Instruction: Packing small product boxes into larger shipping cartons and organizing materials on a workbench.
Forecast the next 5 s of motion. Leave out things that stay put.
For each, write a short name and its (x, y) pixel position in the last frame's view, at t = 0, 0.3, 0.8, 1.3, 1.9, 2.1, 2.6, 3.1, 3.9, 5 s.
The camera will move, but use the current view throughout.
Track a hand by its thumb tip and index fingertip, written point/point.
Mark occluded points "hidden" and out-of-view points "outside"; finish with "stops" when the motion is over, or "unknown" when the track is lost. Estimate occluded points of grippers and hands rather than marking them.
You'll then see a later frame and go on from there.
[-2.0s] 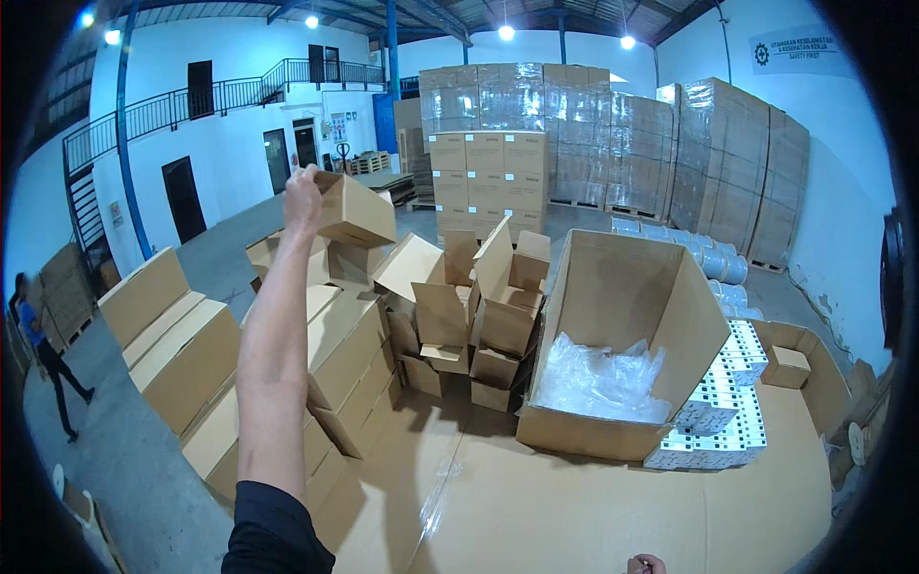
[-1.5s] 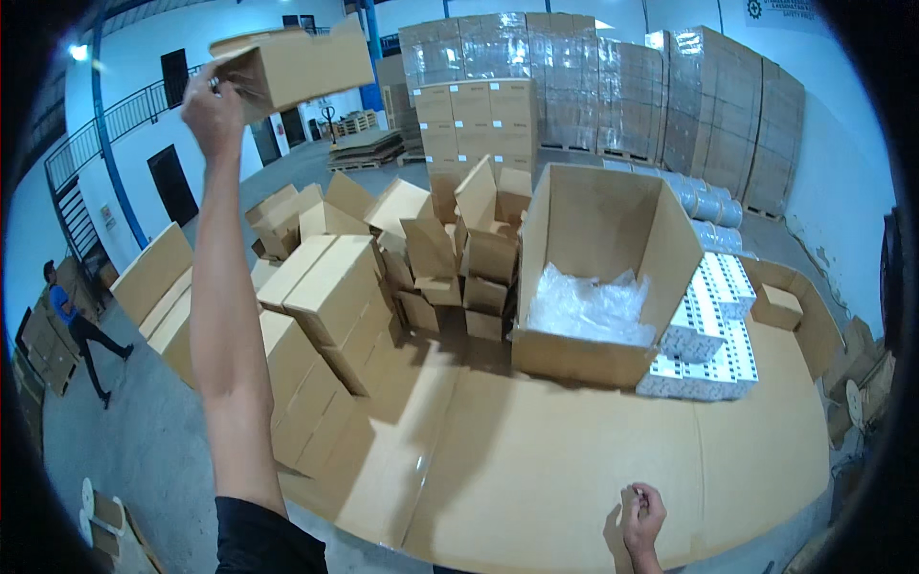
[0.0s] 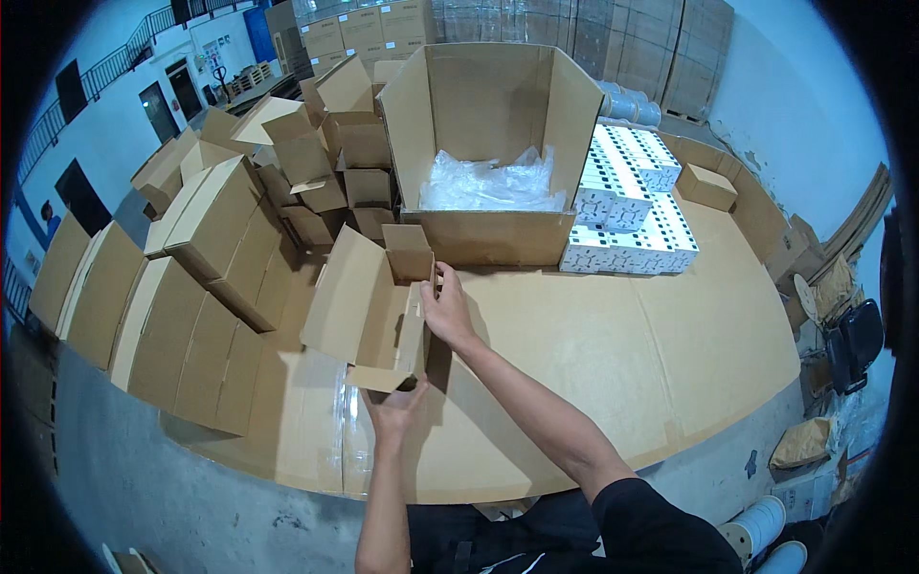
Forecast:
small open cardboard carton: (388, 319) (392, 303) stops
small white product box: hidden hidden hidden hidden (685, 179) (673, 175) (675, 185) (683, 217) (515, 279) (526, 279)
left hand: (422, 379)/(398, 365) (423, 369)/(382, 346) (423, 356)/(392, 346) (478, 412)/(462, 379) (515, 347)/(518, 325) (515, 345)/(516, 324) (515, 341)/(519, 322) (513, 327)/(511, 311) (492, 298)/(482, 282) (494, 216)/(491, 203)
right hand: (429, 280)/(441, 264) (425, 269)/(438, 255) (420, 260)/(430, 255) (477, 285)/(476, 281) (679, 190)/(681, 173) (671, 187)/(674, 165) (679, 190)/(678, 177) (686, 226)/(689, 210) (531, 304)/(534, 289) (555, 311)/(555, 283)

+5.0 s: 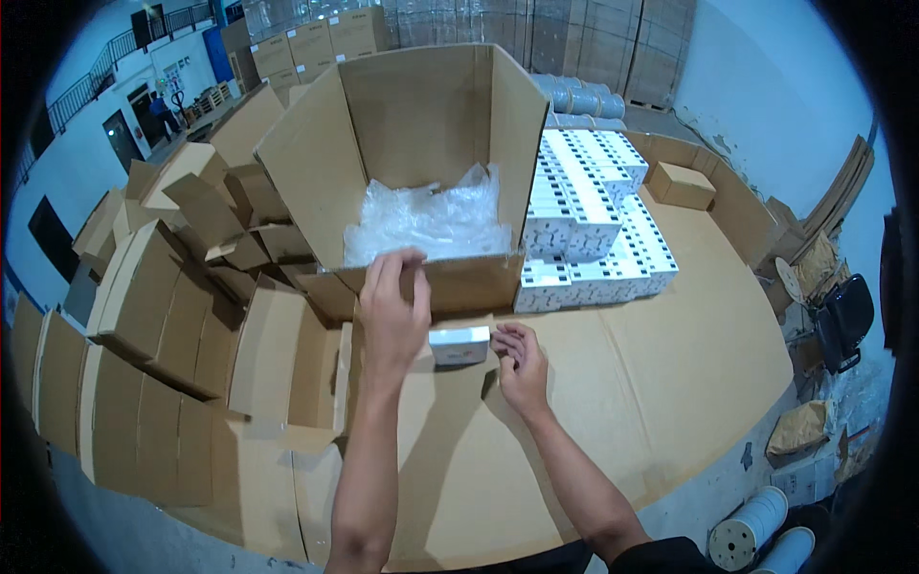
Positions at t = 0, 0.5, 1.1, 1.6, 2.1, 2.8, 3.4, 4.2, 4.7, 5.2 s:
clear plastic bag: hidden (422, 232) (401, 136) (438, 368) (453, 397) (462, 393) (471, 396) (447, 395) (461, 403) (462, 397)
left hand: (414, 272)/(409, 256) (418, 248)/(427, 236) (376, 129)/(373, 126) (409, 356)/(405, 351) (407, 377)/(409, 374) (431, 404)/(419, 383) (471, 419)/(462, 405) (463, 408)/(454, 393) (469, 416)/(451, 385) (469, 420)/(453, 393)
right hand: (506, 358)/(503, 328) (507, 362)/(501, 337) (507, 356)/(502, 332) (486, 386)/(498, 351) (477, 384)/(480, 393) (498, 369)/(497, 380) (512, 343)/(510, 332) (464, 395)/(457, 381) (462, 396)/(447, 382) (449, 352)/(450, 351)

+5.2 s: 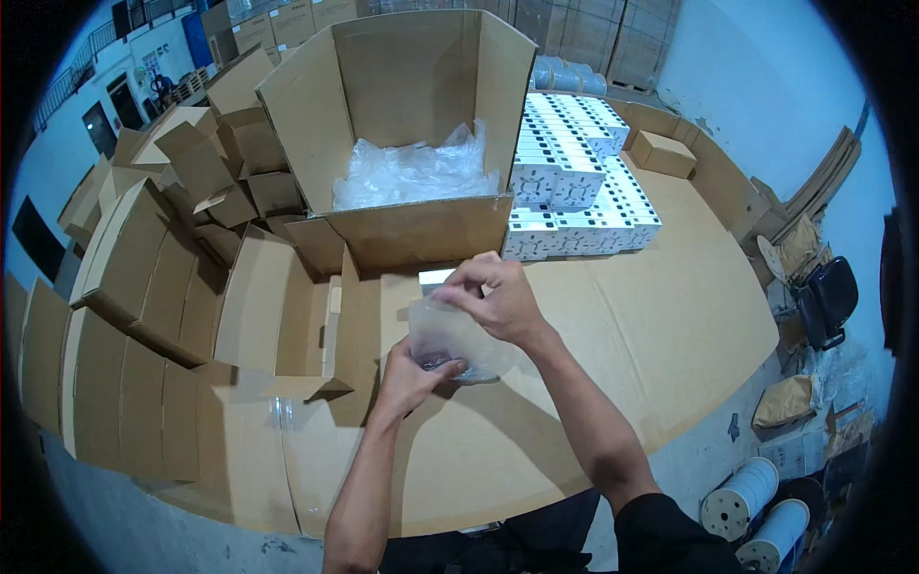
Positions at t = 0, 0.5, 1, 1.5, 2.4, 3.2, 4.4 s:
small white product box: (435, 283) (449, 284) (458, 265) (469, 249) (446, 304) (438, 304) (443, 319)
clear plastic bag: (457, 340) (440, 329) (439, 333) (441, 337) (438, 335) (438, 318) (441, 310)
left hand: (464, 367)/(446, 341) (453, 359)/(436, 331) (446, 366)/(433, 337) (446, 370)/(432, 339) (442, 364)/(426, 336) (421, 307)/(419, 298) (415, 303)/(411, 279)
right hand: (444, 288)/(444, 289) (479, 289)/(475, 259) (482, 279)/(490, 255) (496, 270)/(508, 258) (475, 296)/(483, 279) (455, 304)/(451, 295) (482, 283)/(465, 268)

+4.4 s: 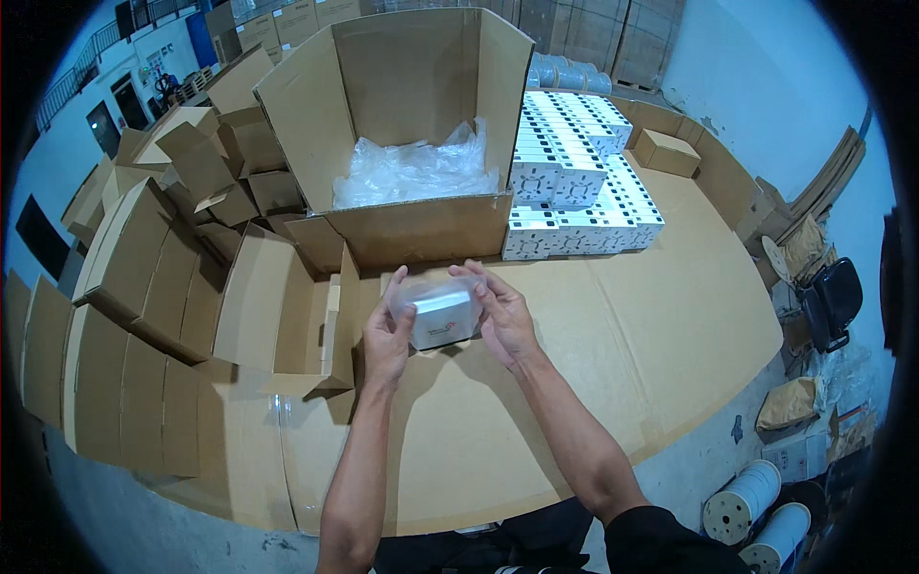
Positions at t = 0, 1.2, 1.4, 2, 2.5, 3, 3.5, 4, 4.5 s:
small white product box: (442, 317) (444, 327) (444, 327) (446, 328) (442, 327) (437, 327) (421, 267) (323, 232) (317, 239)
clear plastic bag: (439, 309) (443, 319) (442, 321) (446, 325) (442, 325) (437, 325) (420, 265) (323, 231) (317, 238)
left hand: (414, 301)/(410, 277) (425, 314)/(410, 320) (424, 314)/(409, 319) (422, 318)/(428, 303) (437, 335)/(433, 312) (439, 329)/(435, 308) (441, 389)/(418, 344) (452, 418)/(423, 370) (455, 416)/(424, 367)
right hand: (480, 281)/(464, 266) (458, 315)/(467, 309) (466, 317)/(461, 292) (459, 329)/(450, 310) (456, 331)/(455, 311) (459, 328)/(450, 305) (460, 269)/(451, 250) (357, 236)/(357, 214) (346, 230)/(338, 216)

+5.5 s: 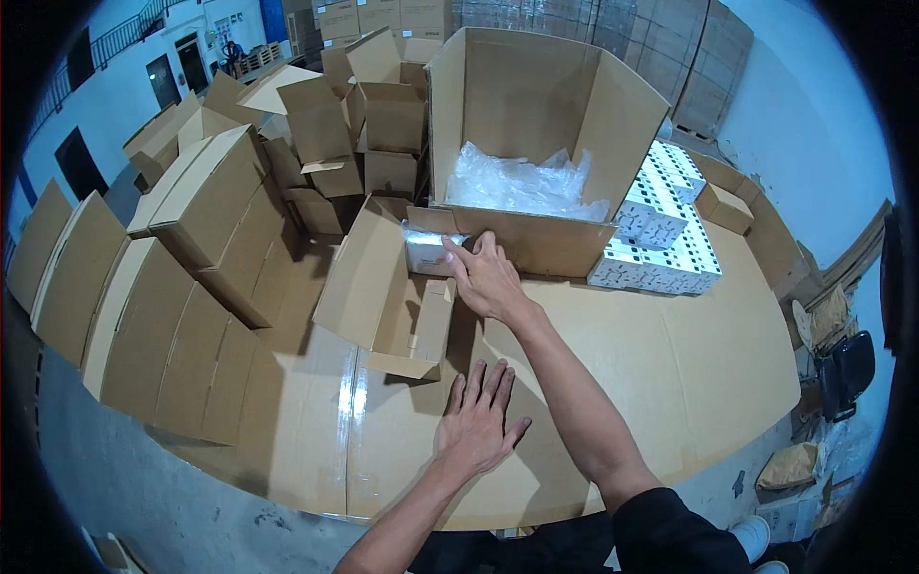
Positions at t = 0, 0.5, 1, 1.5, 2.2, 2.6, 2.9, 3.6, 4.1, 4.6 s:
small white product box: hidden hidden (697, 187) (697, 187) (686, 189) (694, 202) (713, 212) (690, 282) (584, 301) (561, 291)
left hand: (527, 419)/(506, 370) (531, 381)/(512, 337) (524, 340)/(524, 311) (514, 325)/(516, 306) (509, 327)/(514, 309) (511, 328)/(514, 310) (512, 326)/(514, 309) (521, 323)/(521, 300) (520, 297)/(527, 298) (509, 299)/(507, 287)
right hand: (452, 259)/(450, 241) (502, 282)/(493, 266) (680, 253)/(676, 245) (693, 211)/(691, 199) (687, 199)/(693, 180) (697, 205)/(698, 193) (713, 218)/(717, 207) (673, 287)/(687, 275) (573, 320)/(581, 299) (560, 316)/(555, 299)

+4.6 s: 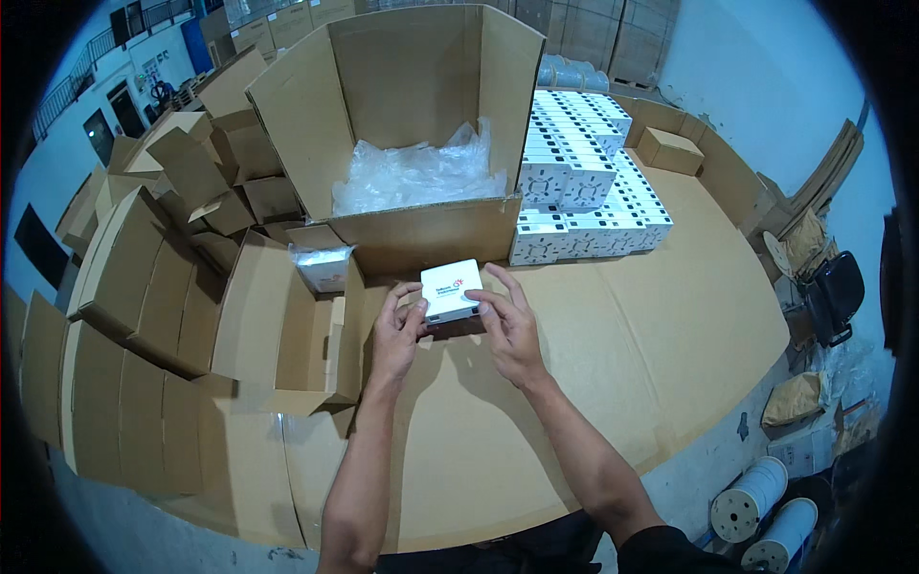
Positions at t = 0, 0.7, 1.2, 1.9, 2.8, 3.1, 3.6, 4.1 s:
small white product box: (451, 291) (459, 297) (470, 290) stops
clear plastic bag: hidden hidden hidden hidden (417, 108) (436, 263) (434, 323) (434, 330)
left hand: (423, 301)/(421, 288) (428, 317)/(421, 295) (436, 324)/(406, 283) (410, 189)/(419, 169) (400, 131)/(396, 129) (438, 294)/(426, 286) (414, 329)/(419, 326) (395, 324)/(394, 329)
right hand: (479, 310)/(470, 292) (482, 313)/(487, 283) (492, 324)/(492, 284) (495, 331)/(495, 306) (493, 329)/(494, 306) (498, 327)/(500, 310) (471, 336)/(483, 343) (478, 339)/(489, 342)

